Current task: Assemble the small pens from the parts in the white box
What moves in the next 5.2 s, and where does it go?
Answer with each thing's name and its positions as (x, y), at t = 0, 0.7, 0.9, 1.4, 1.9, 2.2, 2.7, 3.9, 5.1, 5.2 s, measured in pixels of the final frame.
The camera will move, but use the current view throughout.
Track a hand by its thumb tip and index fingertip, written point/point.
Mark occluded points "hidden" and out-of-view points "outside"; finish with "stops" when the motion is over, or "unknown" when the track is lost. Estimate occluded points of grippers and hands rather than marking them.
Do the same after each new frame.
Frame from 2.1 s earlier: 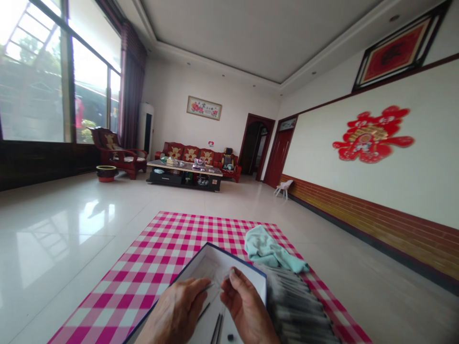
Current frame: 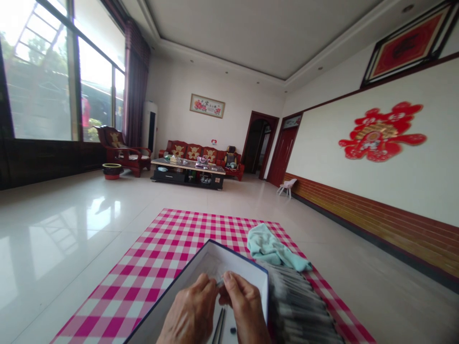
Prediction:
clear pen: (219, 285) (236, 266) (283, 249) (288, 287) hidden hidden hidden hidden hidden hidden
clear pen barrel: hidden (231, 293) (231, 293) (231, 293) (231, 293) (231, 293) (214, 275) hidden (213, 289) (214, 288)
black ink refill: hidden outside outside outside outside outside outside outside (235, 270) (235, 269)
left hand: (210, 289)/(216, 303) (212, 282)/(214, 255) (204, 273)/(205, 255) (199, 270)/(200, 255) (196, 267)/(199, 255) (194, 267)/(199, 256) (195, 274)/(206, 263) (194, 268)/(201, 259) (212, 292)/(223, 283) (213, 291)/(223, 283)
right hand: (226, 273)/(221, 292) (249, 256)/(241, 256) (282, 254)/(275, 249) (297, 305)/(286, 303) (267, 295)/(257, 294) (237, 303)/(235, 297) (238, 294)/(234, 294) outside (245, 261)/(261, 243) (244, 262)/(260, 244)

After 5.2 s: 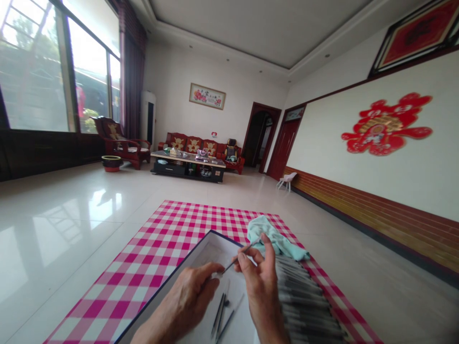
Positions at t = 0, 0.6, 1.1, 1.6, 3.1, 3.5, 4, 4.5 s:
clear pen barrel: (217, 275) (213, 264) (202, 261) hidden (211, 274) (215, 278) stops
black ink refill: (237, 258) (220, 260) hidden hidden hidden hidden hidden hidden
small black pen end piece: hidden hidden outside hidden (219, 271) stops
left hand: (216, 278)/(225, 271) (211, 268)/(218, 266) (203, 262)/(208, 258) (202, 262)/(209, 258) (212, 273)/(213, 283) (215, 278)/(215, 290) stops
right hand: (246, 251)/(262, 235) (226, 265)/(222, 262) (216, 280)/(209, 265) outside/(194, 343) (222, 270)/(218, 269) (227, 271)/(225, 282) (229, 265)/(224, 279) (227, 267)/(223, 278)

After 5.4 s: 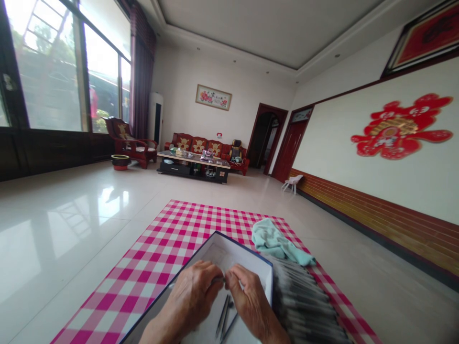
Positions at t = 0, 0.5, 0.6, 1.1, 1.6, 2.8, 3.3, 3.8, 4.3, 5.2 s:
clear pen barrel: (221, 279) (214, 258) (210, 255) (196, 265) (201, 256) (216, 275) (220, 277) (222, 273) (224, 268) (306, 315)
small black pen end piece: (225, 279) (209, 286) (205, 288) (187, 296) hidden hidden hidden hidden hidden hidden
left hand: (218, 279)/(221, 287) (212, 255)/(207, 277) (212, 252)/(211, 275) (204, 259)/(205, 243) (203, 256)/(207, 258) (218, 278)/(213, 296) (226, 276)/(220, 304) (228, 272)/(225, 292) (225, 270)/(223, 289) (215, 260)/(213, 251)
right hand: (228, 270)/(229, 289) (243, 256)/(240, 280) (235, 259)/(233, 286) (208, 285)/(204, 300) (225, 270)/(223, 268) (230, 267)/(226, 260) (240, 263)/(231, 255) (236, 260)/(231, 257) (236, 258)/(230, 252) (314, 322)/(301, 313)

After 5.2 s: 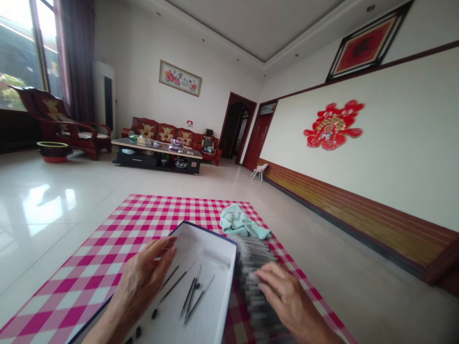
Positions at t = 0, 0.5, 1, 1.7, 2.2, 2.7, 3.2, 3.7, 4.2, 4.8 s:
black ink refill: (199, 300) (199, 300) (199, 300) (199, 300) (199, 300) (199, 300) (190, 314) (194, 267) (206, 241) (203, 246)
left hand: (175, 249)/(175, 240) (171, 249)/(172, 240) (159, 248)/(162, 255) (162, 255)/(171, 257) (172, 263)/(182, 264) (179, 268)/(185, 271) (173, 258)/(183, 252) (168, 252)/(176, 249) (176, 257)/(183, 254) (183, 257)/(186, 270)
right hand: (262, 281)/(253, 276) (271, 333)/(262, 326) (245, 294)/(235, 297) (210, 262)/(209, 257) (189, 262)/(184, 262) (190, 260)/(191, 262) (203, 298)/(192, 299) (200, 271)/(195, 272) (210, 242)/(204, 239) (196, 250)/(189, 250)

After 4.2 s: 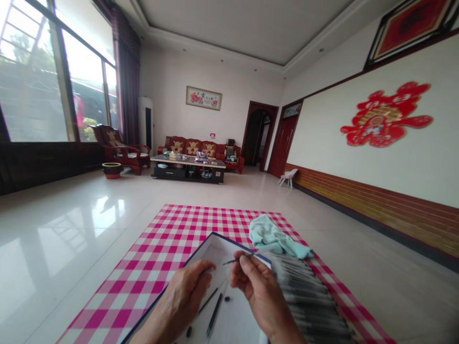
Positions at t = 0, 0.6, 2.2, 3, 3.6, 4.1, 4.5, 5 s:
clear pen barrel: (210, 270) (215, 273) (208, 270) (214, 273) (214, 277) (215, 280) (218, 285) (219, 282)
small black pen end piece: (227, 298) (227, 298) hidden (226, 272) (221, 276) (222, 280) (223, 285) (223, 281)
left hand: (209, 272)/(215, 269) (216, 273)/(219, 288) (211, 271)/(215, 270) (214, 274)/(220, 273) (213, 279)/(220, 281) (215, 280)/(214, 292) (218, 284)/(216, 304) (218, 283)/(216, 303)
right hand: (243, 259)/(235, 255) (229, 267)/(221, 266) unknown

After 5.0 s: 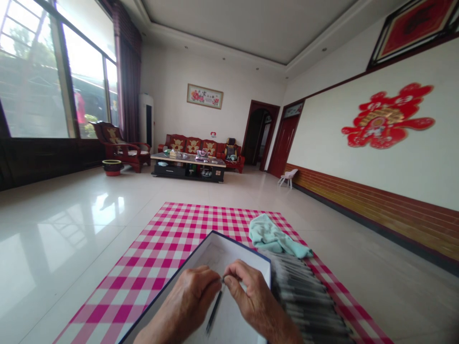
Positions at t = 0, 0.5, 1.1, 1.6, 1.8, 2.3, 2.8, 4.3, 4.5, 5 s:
clear pen barrel: (219, 280) (220, 277) (221, 282) (220, 279) (219, 280) (219, 281) (219, 279) (187, 270) (191, 256) (201, 261)
small black pen end piece: (224, 279) (224, 277) (225, 282) (224, 279) (224, 282) (223, 281) hidden (183, 305) hidden hidden
left hand: (219, 280)/(217, 300) (219, 278)/(217, 298) (219, 281)/(220, 296) (217, 280)/(215, 295) (216, 279)/(214, 294) (217, 280)/(220, 295) (218, 279)/(220, 297) (198, 251)/(197, 243) (201, 253)/(204, 246) (208, 258)/(212, 256)
right hand: (228, 276)/(225, 283) (229, 274)/(224, 281) (229, 266)/(227, 289) (227, 270)/(226, 282) (227, 267)/(225, 285) (226, 269)/(226, 291) (225, 270)/(228, 295) (201, 310)/(193, 320) (247, 287)/(239, 288) (248, 287)/(238, 283)

